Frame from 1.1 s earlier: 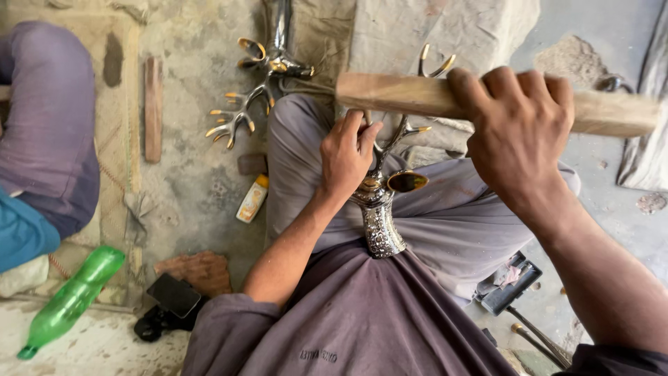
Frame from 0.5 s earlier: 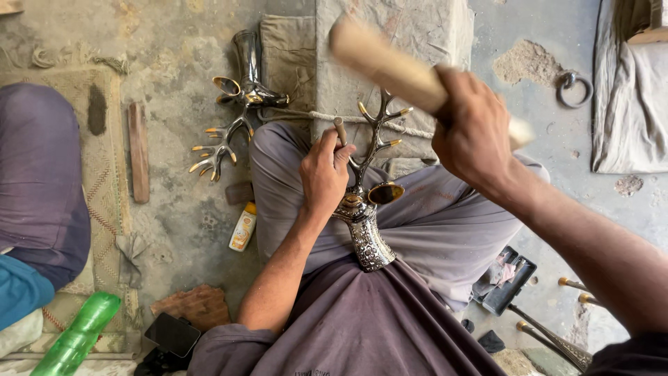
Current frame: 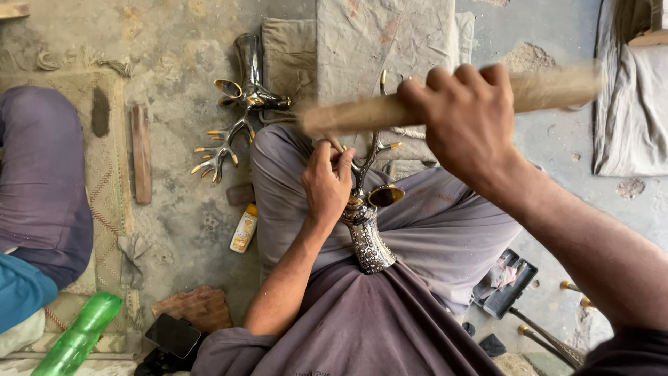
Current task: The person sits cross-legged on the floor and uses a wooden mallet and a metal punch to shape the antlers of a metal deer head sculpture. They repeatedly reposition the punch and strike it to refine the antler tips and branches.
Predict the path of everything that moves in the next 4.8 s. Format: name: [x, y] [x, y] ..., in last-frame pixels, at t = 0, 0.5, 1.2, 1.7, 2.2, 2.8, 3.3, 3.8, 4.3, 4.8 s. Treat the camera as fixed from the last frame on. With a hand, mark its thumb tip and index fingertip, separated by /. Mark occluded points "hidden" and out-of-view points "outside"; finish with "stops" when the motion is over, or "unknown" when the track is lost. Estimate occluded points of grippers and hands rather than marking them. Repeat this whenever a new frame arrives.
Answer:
wooden mallet: [451, 101] [471, 100] [452, 104] [444, 107] [452, 109] [485, 130] [500, 115] [482, 52] [479, 37] [471, 33]
metal punch: [337, 146] [343, 145] [339, 153] [337, 156] [343, 160] [339, 155] [345, 87] [359, 78] [353, 84] [356, 85]
left hand: [352, 147]/[339, 150] [355, 149]/[342, 144] [356, 157]/[345, 158] [356, 160]/[345, 162] [360, 162]/[348, 165] [360, 160]/[347, 161] [371, 94]/[352, 85] [378, 89]/[361, 72] [378, 87]/[359, 84] [379, 91]/[361, 87]
right hand: [428, 100]/[415, 81] [443, 101]/[431, 85] [416, 104]/[414, 89] [416, 106]/[412, 88] [420, 112]/[415, 97] [468, 120]/[468, 114] [521, 133]/[520, 125] [489, 56]/[483, 37] [512, 54]/[488, 24] [508, 60]/[487, 43]

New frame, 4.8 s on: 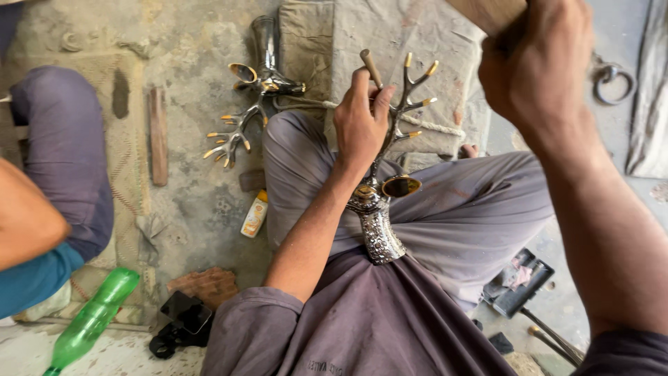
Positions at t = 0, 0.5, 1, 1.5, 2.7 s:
wooden mallet: [501, 15] [488, 27] [498, 34] [525, 49] [569, 163]
metal punch: [373, 70] [365, 78] [378, 80] [380, 83] [456, 128]
left hand: [397, 77]/[378, 73] [396, 81]/[375, 84] [404, 89]/[385, 84] [404, 90]/[385, 92] [436, 132]/[458, 115]
right hand: [540, 46]/[519, 27] [549, 22]/[514, 11] [564, 49]/[538, 30] [546, 45]/[545, 33] [528, 214]/[560, 180]

